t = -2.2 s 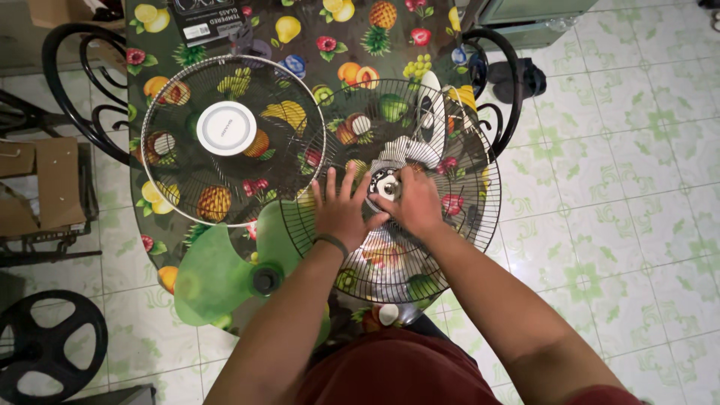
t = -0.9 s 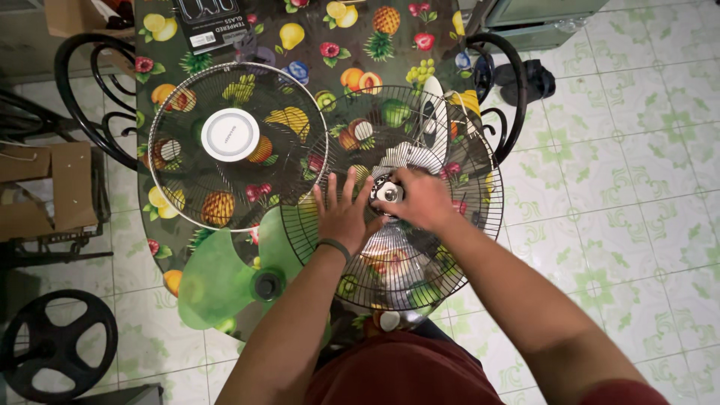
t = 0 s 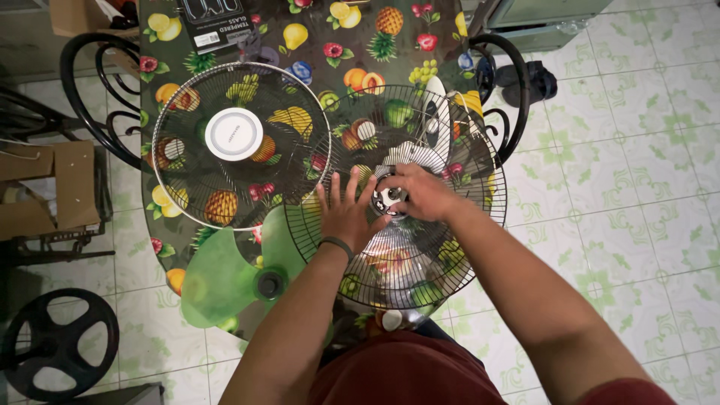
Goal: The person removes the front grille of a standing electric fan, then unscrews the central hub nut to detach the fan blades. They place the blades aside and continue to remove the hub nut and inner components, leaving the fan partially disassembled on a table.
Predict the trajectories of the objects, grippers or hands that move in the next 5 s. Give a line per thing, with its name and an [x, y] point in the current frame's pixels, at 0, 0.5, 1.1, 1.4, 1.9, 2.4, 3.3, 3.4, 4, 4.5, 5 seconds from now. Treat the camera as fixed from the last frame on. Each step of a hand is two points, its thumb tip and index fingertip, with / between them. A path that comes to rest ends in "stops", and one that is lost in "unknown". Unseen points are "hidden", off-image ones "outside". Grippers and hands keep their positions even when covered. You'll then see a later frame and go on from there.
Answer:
right hand: [392, 211]/[380, 188] [383, 206]/[393, 179] [377, 202]/[401, 178] [390, 210]/[381, 183] [391, 210]/[381, 184] [381, 204]/[402, 181] [393, 207]/[390, 182] [401, 207]/[386, 183] [399, 208]/[394, 174] [405, 203]/[405, 180] [390, 208]/[397, 177]

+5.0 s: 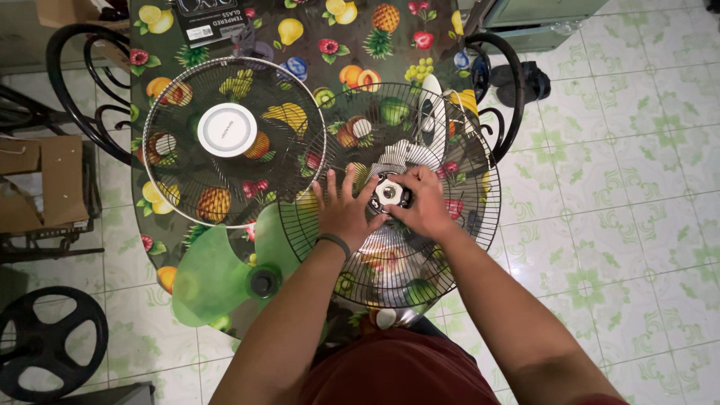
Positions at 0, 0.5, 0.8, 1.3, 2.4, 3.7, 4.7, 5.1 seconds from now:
right hand: [386, 210]/[393, 179] [383, 209]/[386, 181] [377, 209]/[395, 179] [376, 207]/[393, 178] [384, 208]/[385, 175] [388, 207]/[396, 163] [391, 212]/[383, 170] [396, 209]/[385, 168]

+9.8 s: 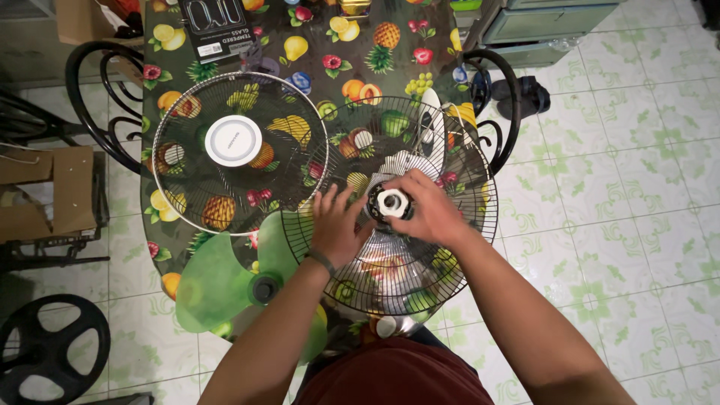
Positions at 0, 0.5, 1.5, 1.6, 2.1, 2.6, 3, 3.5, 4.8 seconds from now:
white plastic hub nut: [393, 202] [390, 242] [371, 278] [371, 282] [347, 302] [313, 323] [302, 344] [322, 326] hidden
left hand: [375, 223]/[364, 196] [356, 230]/[348, 247] [363, 270]/[371, 261] [368, 276]/[372, 264] [345, 304]/[342, 288] [305, 323]/[306, 303] [294, 338]/[296, 321] [310, 327]/[317, 317] [304, 303]/[306, 295]
right hand: [391, 220]/[388, 187] [386, 258]/[387, 226] [365, 297]/[367, 260] [366, 299]/[366, 264] [355, 327]/[349, 292] [318, 347]/[316, 304] [301, 365]/[310, 325] [322, 349]/[331, 318] [327, 350]/[326, 337]

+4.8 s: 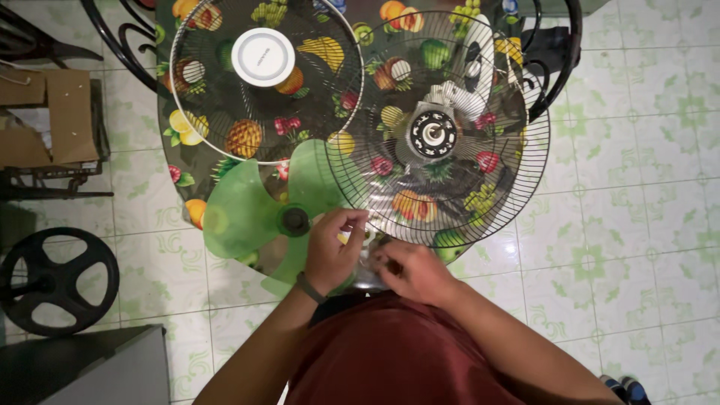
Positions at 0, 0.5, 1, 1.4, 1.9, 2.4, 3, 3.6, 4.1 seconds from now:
left hand: [363, 222]/[365, 215] [371, 194]/[375, 185] [379, 161]/[379, 155] [381, 143]/[384, 138] [404, 141]/[406, 127] [420, 146]/[425, 123] [410, 137]/[411, 114] [371, 119]/[363, 103] [328, 126]/[311, 102]
right hand: [381, 270]/[379, 259] [408, 216]/[409, 199] [418, 185]/[422, 165] [433, 157]/[441, 138] [434, 147]/[447, 126] [436, 143]/[443, 118] [488, 129]/[493, 109] [515, 118]/[527, 98] [517, 126]/[522, 118]

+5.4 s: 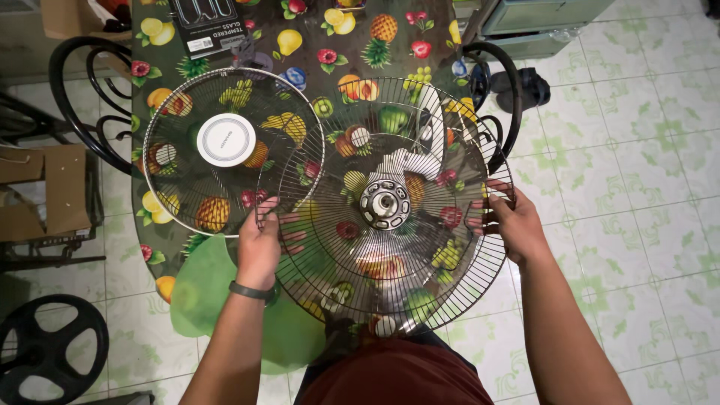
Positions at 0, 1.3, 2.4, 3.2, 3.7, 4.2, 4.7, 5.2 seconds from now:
black wire rear fan grille: [385, 205] [388, 240] [309, 251] [254, 277] [267, 271] [279, 264] [288, 259] [285, 263]
left hand: [272, 214]/[278, 199] [273, 241]/[283, 228] [194, 288]/[191, 266] [155, 339]/[153, 320] [169, 328]/[169, 311] [180, 310]/[181, 295] stops
right hand: [494, 195]/[487, 185] [502, 237]/[494, 226] [432, 225]/[425, 217] [351, 226]/[348, 222] [384, 217]/[366, 233] [397, 215]/[375, 230] [405, 214]/[394, 220] [399, 198]/[380, 210]

